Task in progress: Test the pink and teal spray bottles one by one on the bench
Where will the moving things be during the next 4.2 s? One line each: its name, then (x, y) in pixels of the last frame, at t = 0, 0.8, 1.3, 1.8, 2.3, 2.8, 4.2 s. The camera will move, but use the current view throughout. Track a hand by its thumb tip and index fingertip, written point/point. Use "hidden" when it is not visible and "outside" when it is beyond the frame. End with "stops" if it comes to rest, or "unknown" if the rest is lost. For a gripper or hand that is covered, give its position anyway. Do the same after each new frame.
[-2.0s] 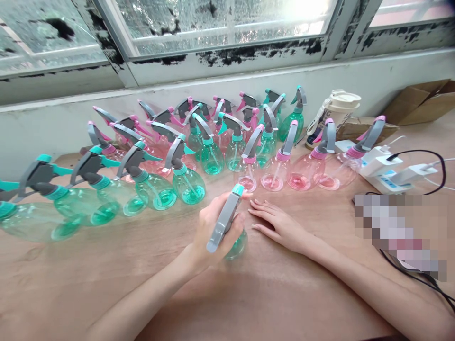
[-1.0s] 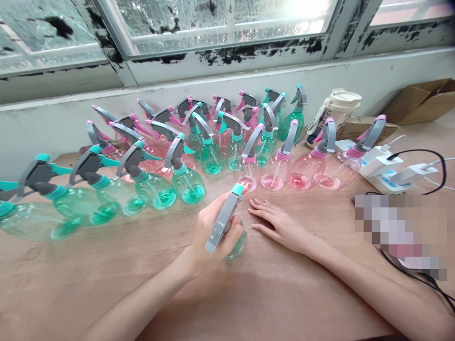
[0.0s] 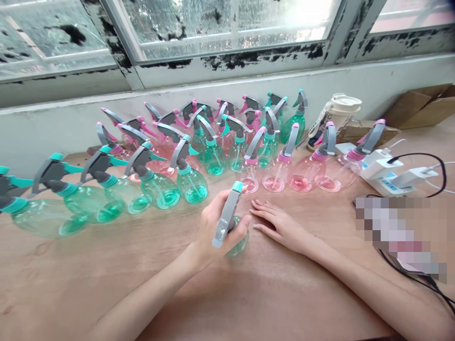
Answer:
teal spray bottle: (232, 226) (228, 220) (223, 174) (221, 168) (219, 172) stops
pink spray bottle: (250, 165) (250, 165) (250, 165) (250, 165) (248, 166) (253, 189) (238, 243)
left hand: (245, 215)/(243, 194) (233, 219)/(234, 204) (230, 167)/(228, 166) (227, 163)/(223, 158) (212, 217)/(201, 193) (213, 233)/(210, 216) (247, 223)/(256, 216)
right hand: (257, 227)/(248, 212) (256, 228)/(248, 214) (256, 228)/(247, 214) (259, 193)/(258, 180) (239, 170)/(256, 154) (246, 197)/(259, 181) (251, 228)/(245, 207)

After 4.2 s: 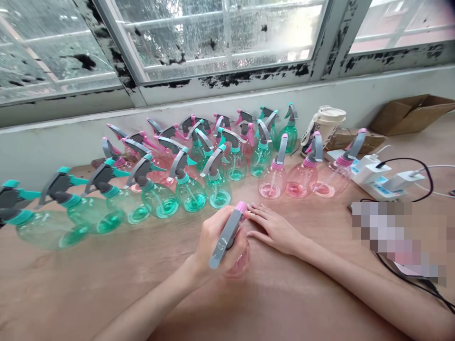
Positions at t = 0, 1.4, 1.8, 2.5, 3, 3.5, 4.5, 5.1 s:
left hand: (242, 229)/(250, 221) (240, 231)/(249, 212) (242, 227)/(249, 226) (243, 230)/(250, 214) (244, 230)/(250, 214) (243, 229)/(251, 214) stops
right hand: (249, 236)/(242, 214) (253, 231)/(245, 216) (257, 230)/(248, 217) stops

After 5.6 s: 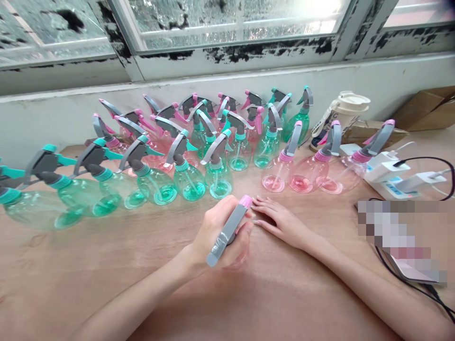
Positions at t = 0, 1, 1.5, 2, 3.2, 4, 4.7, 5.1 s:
pink spray bottle: (234, 242) (235, 241) (234, 240) (234, 239) (251, 169) (248, 165) stops
pink spray bottle: (281, 163) (281, 163) (281, 163) (281, 163) (281, 163) (281, 163) (282, 186) (244, 230)
left hand: (247, 223)/(251, 218) (248, 228)/(255, 205) (248, 223)/(249, 221) (255, 235)/(244, 194) (257, 174)/(246, 163) (276, 196)/(277, 180) (291, 186)/(286, 184) (252, 235)/(247, 223)
right hand: (257, 223)/(249, 209) (257, 222)/(250, 209) (257, 223)/(250, 209) (256, 223)/(249, 209) (279, 196)/(276, 190) (290, 194)/(292, 188) (307, 192)/(314, 187) (277, 202)/(280, 190)

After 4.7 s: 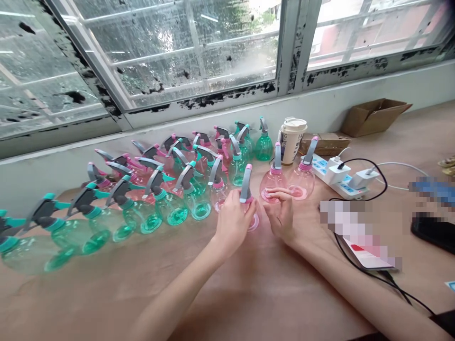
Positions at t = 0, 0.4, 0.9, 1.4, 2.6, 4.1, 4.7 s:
pink spray bottle: (247, 202) (213, 246) (207, 250) (209, 249) (209, 246) stops
left hand: (252, 200)/(249, 199) (217, 249)/(214, 239) (220, 249)/(211, 214) (214, 242)/(219, 218) (216, 234)/(218, 219) (216, 234)/(218, 213) (216, 235)/(221, 216)
right hand: (264, 204)/(269, 199) (247, 216)/(247, 205) (235, 236)/(232, 220) (238, 231)/(241, 212) stops

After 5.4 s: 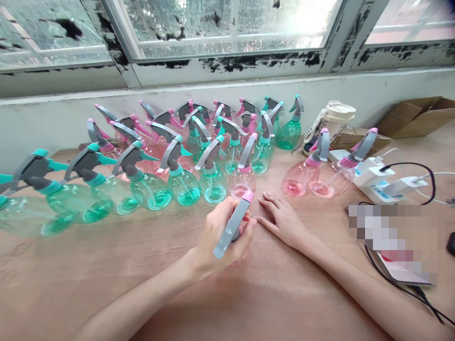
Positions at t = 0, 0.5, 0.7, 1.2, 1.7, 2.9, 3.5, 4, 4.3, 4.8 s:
pink spray bottle: (236, 235) (235, 232) (236, 232) (236, 233) (235, 234) (235, 233) (234, 234) (237, 236) (240, 232) (279, 190)
left hand: (252, 219)/(248, 222) (246, 220)/(250, 198) (247, 220)/(250, 197) (247, 220)/(252, 201) (254, 220)/(248, 221) (246, 222)/(252, 206) (254, 222)/(249, 215) (260, 231)/(253, 202) (256, 245)/(246, 204) (239, 239)/(239, 223)

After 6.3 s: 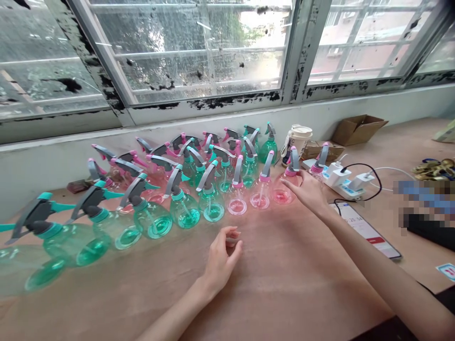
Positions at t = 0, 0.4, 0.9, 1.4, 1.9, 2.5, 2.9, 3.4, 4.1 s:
pink spray bottle: (287, 180) (288, 217) (230, 264) (221, 266) (227, 255) (227, 252) stops
left hand: (239, 242)/(237, 232) (244, 248)/(241, 233) (244, 246)/(238, 221) (232, 246)/(238, 230) (235, 239)/(238, 231) (236, 238)/(239, 225) (236, 239)/(239, 226) (236, 239)/(240, 225) (239, 234)/(237, 240)
right hand: (283, 178)/(290, 174) (281, 221)/(292, 208) (223, 288)/(227, 246) (255, 240)/(251, 238) (243, 242)/(237, 231) stops

